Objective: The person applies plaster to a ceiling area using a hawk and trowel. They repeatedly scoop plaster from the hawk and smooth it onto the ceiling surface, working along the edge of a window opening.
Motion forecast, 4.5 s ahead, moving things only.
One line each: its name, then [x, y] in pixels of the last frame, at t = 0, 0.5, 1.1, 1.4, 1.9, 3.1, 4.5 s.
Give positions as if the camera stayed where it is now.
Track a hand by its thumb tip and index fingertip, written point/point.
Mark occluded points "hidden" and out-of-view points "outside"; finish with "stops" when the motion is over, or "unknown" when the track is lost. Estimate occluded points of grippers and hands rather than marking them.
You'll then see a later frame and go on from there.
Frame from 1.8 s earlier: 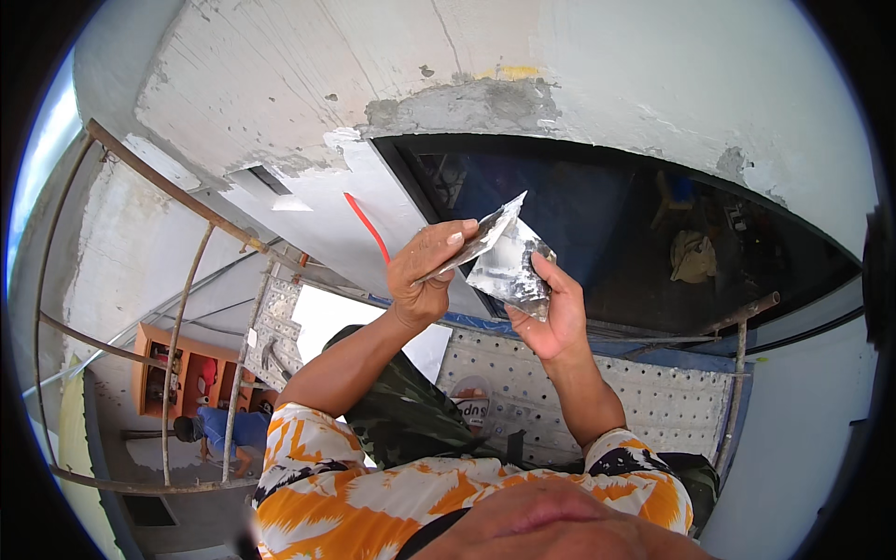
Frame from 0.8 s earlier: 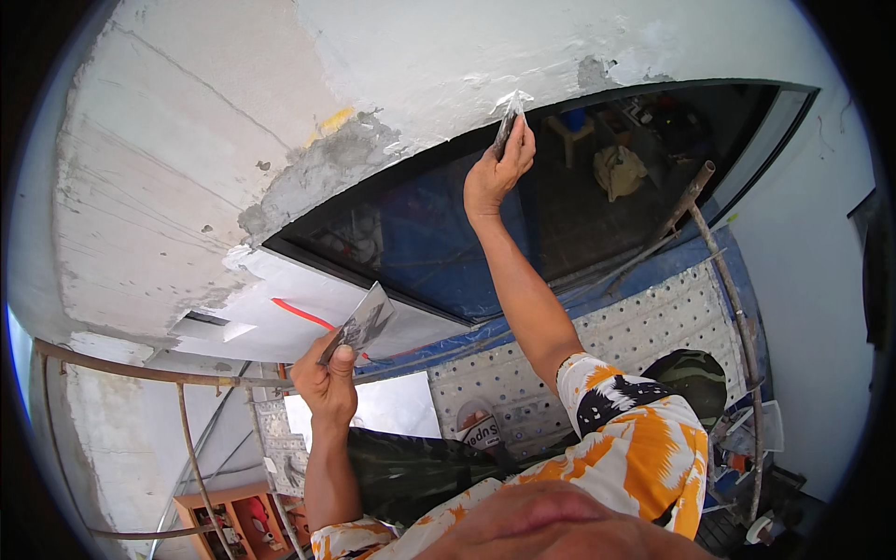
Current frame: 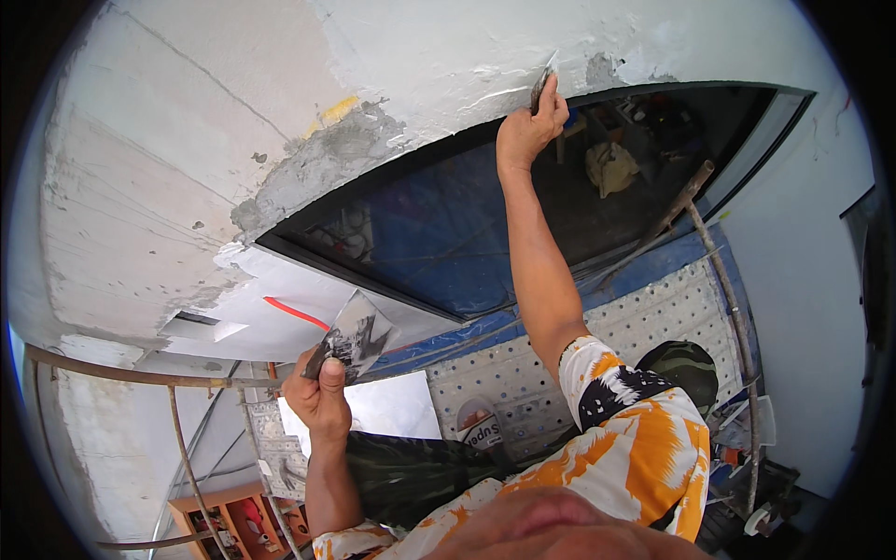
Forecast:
wide metal plaster scraper: [353, 336] [312, 323] [283, 323] [243, 435] [366, 462] [384, 452] [332, 349]
smaller metal plaster scraper: [542, 85] [371, 167] [413, 251] [418, 300] [432, 310] [430, 295] [384, 315]
left hand: [335, 358]/[336, 347] [272, 339]/[280, 322] [242, 330]/[253, 307] [231, 447]/[234, 434] [377, 479]/[373, 468] [385, 463]/[383, 456] [341, 371]/[335, 354]
right hand: [522, 115]/[547, 78] [376, 203]/[373, 158] [425, 267]/[409, 258] [425, 295]/[419, 294] [436, 308]/[434, 307] [433, 300]/[427, 292] [386, 295]/[372, 294]

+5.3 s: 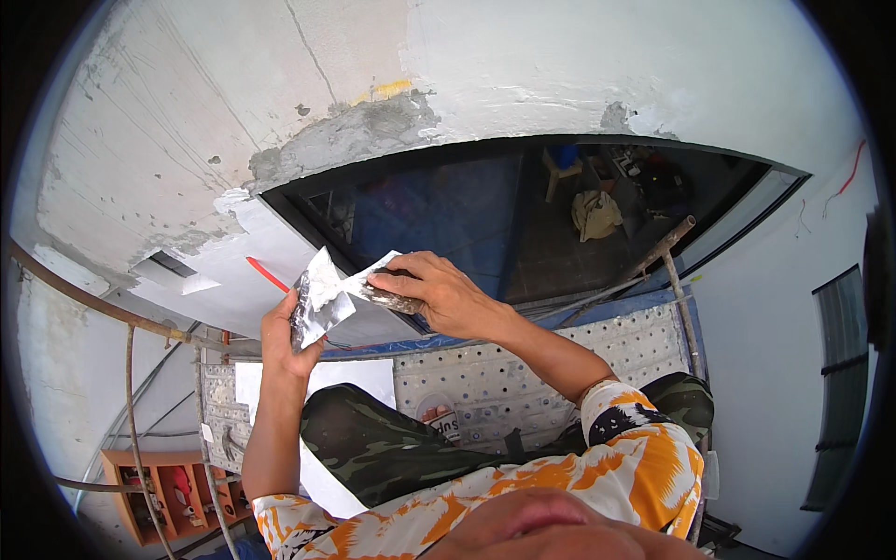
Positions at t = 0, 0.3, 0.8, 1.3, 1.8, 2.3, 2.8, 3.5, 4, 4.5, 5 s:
wide metal plaster scraper: [319, 300] [365, 264] [380, 275] [329, 275] [333, 274] [340, 275] [341, 276] [352, 271] [355, 273] stops
smaller metal plaster scraper: [381, 284] [463, 242] [448, 275] [623, 139] [571, 116] [599, 126] [620, 120] [597, 121] [573, 103] [519, 120] [524, 107]
left hand: [292, 287]/[308, 277] [325, 250]/[339, 241] [347, 251]/[358, 247] [295, 261]/[312, 246] [302, 257]/[318, 243] [309, 255]/[325, 241] [311, 256]/[326, 243] [321, 253]/[336, 241] [325, 253]/[341, 240] [333, 249]/[349, 238] [329, 255]/[348, 246]
right hand: [407, 302]/[379, 283] [485, 255]/[454, 236] [485, 264]/[445, 272] [618, 148]/[622, 139] [554, 129]/[583, 114] [577, 131]/[604, 113] [594, 118]/[618, 121] [586, 129]/[611, 117] [565, 126]/[585, 112] [501, 135]/[536, 112] [500, 118]/[536, 101]

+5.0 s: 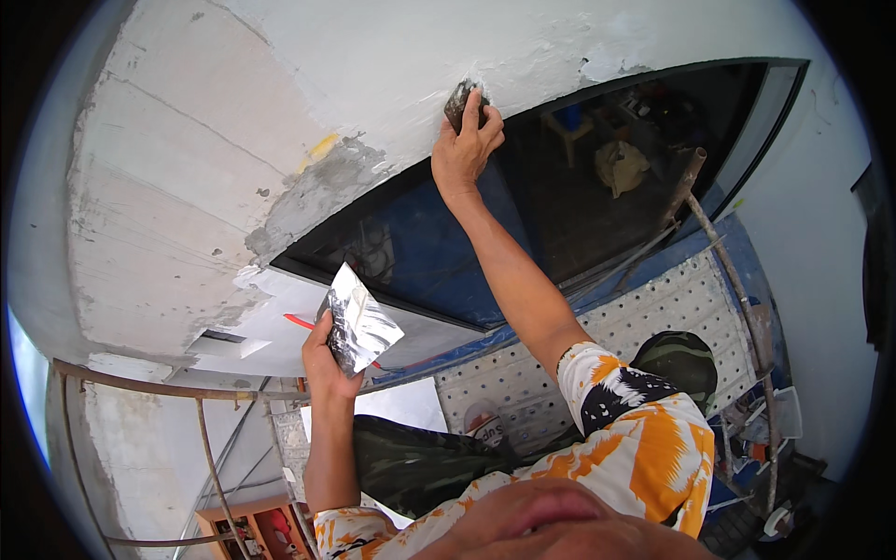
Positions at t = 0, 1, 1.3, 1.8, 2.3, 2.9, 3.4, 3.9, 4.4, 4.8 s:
wide metal plaster scraper: [358, 321] [350, 302] [333, 305] [319, 340] [317, 345] [318, 345] [318, 330] [301, 319] [321, 314] [323, 278]
smaller metal plaster scraper: [465, 104] [416, 265] [429, 294] [504, 123] [492, 123] [524, 108] [369, 200] [424, 235] [523, 146] [458, 244]
left hand: [325, 311]/[342, 297] [314, 296]/[326, 282] [298, 308]/[307, 293] [283, 334]/[292, 317] [283, 338]/[293, 321] [286, 336]/[297, 320] [290, 328]/[299, 313] [286, 315]/[293, 302] [295, 311]/[305, 296] [289, 301]/[287, 277]
right hand: [447, 124]/[474, 93] [445, 262]/[403, 258] [454, 286]/[420, 292] [497, 148]/[503, 119] [486, 148]/[491, 112] [503, 137]/[509, 102] [380, 224]/[360, 190] [431, 236]/[417, 232] [540, 142]/[529, 137] [472, 226]/[458, 220]

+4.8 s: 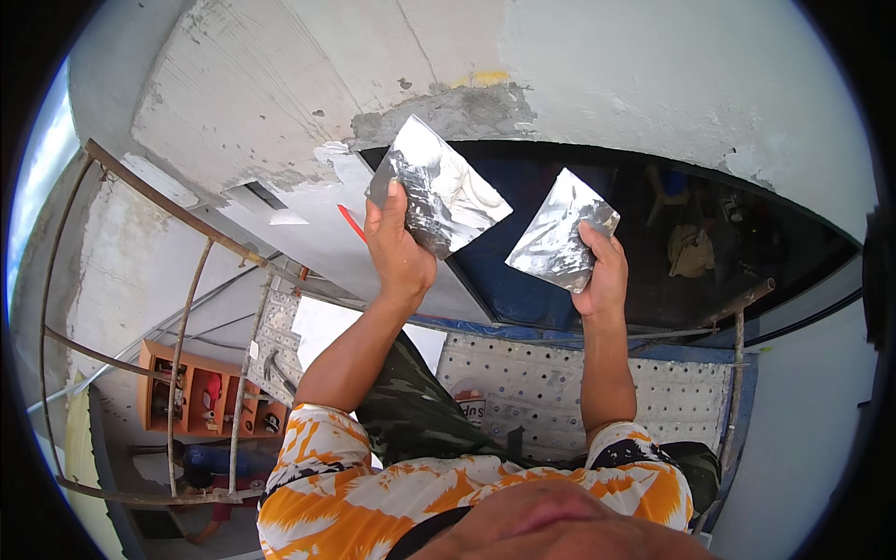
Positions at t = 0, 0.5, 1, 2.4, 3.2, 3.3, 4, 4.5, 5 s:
wide metal plaster scraper: [435, 189] [523, 253] [481, 229] [437, 237] [428, 229] [429, 232] [444, 234] [459, 226] [470, 197]
smaller metal plaster scraper: [563, 231] [565, 256] [596, 222] [517, 275] [705, 149] [735, 173] [738, 146] [681, 144] [593, 211]
left hand: [391, 190]/[399, 169] [512, 289]/[531, 264] [451, 210]/[466, 203] [413, 218]/[426, 213] [404, 206]/[418, 201] [405, 207]/[418, 202] [422, 210]/[434, 204] [443, 205]/[457, 203] [437, 181]/[454, 169]
right hand: [585, 223]/[573, 211] [575, 243]/[556, 229] [632, 253]/[608, 203] [545, 283]/[519, 268] [692, 158]/[715, 155] [715, 168]/[734, 168] [714, 142]/[740, 142] [667, 155]/[677, 138] [600, 237]/[589, 214]

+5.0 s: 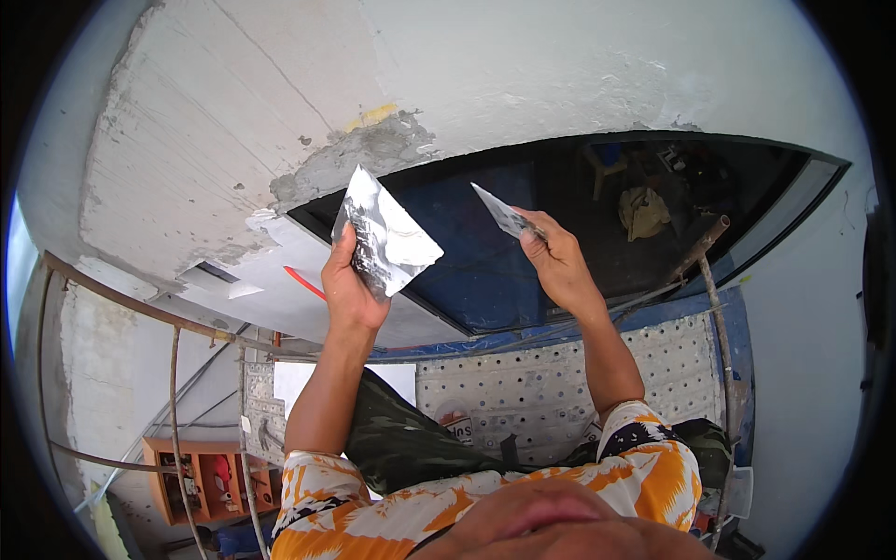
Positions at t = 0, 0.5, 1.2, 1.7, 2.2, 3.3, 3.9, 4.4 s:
wide metal plaster scraper: [384, 235] [452, 268] [383, 234] [435, 256] [445, 260] [434, 265] [437, 261] [425, 265]
smaller metal plaster scraper: [504, 214] [508, 257] [493, 247] [652, 192] [653, 129] [706, 142] [667, 127] [683, 127]
left hand: [349, 230]/[363, 213] [436, 297]/[443, 274] [350, 246]/[362, 229] [422, 277]/[424, 255] [431, 274]/[426, 252] [420, 272]/[417, 252] [423, 267]/[419, 248] [409, 269]/[407, 251]
right hand: [518, 238]/[502, 219] [515, 243]/[496, 238] [488, 254]/[474, 244] [664, 195]/[653, 182] [645, 144]/[669, 129] [689, 149]/[707, 135] [651, 141]/[679, 123] [671, 144]/[692, 118]

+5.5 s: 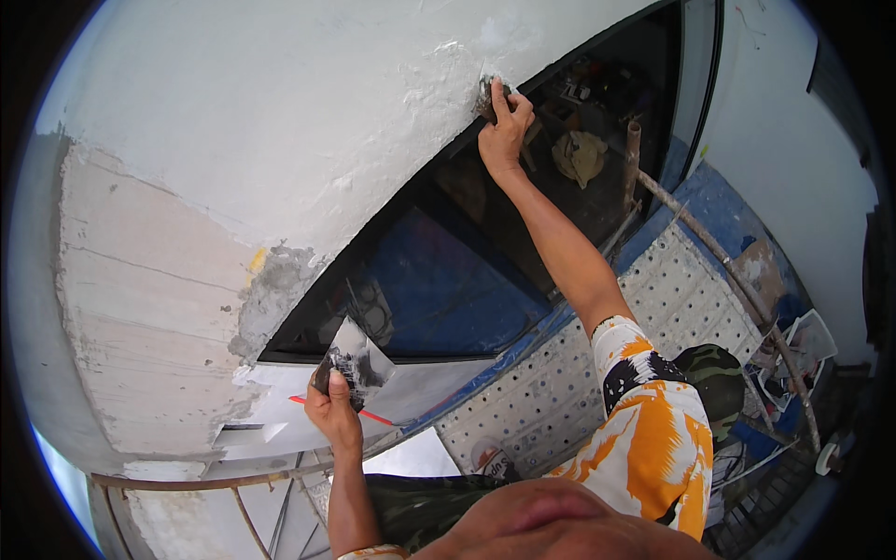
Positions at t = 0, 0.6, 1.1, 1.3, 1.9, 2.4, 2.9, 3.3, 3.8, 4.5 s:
wide metal plaster scraper: [353, 363] [344, 376] [344, 374] [334, 374] [296, 381] [329, 389] [334, 385] [338, 386] stops
smaller metal plaster scraper: [490, 95] [525, 77] [392, 245] [363, 374] [405, 343] [563, 70] [550, 71] [537, 43] [512, 38] [558, 46]
left hand: [336, 375]/[336, 361] [324, 387]/[326, 375] [309, 373]/[322, 358] [315, 372]/[329, 358] [270, 387]/[267, 374] [297, 385]/[297, 374] [306, 379]/[306, 368] [310, 380]/[309, 367] stops
right hand: [499, 121]/[495, 81] [527, 103]/[527, 67] [405, 273]/[379, 240] [397, 367]/[351, 379] [429, 332]/[404, 346] [552, 94]/[561, 71] [543, 92]/[547, 63] [534, 69]/[536, 39] [506, 61]/[520, 42] [558, 73]/[561, 50]

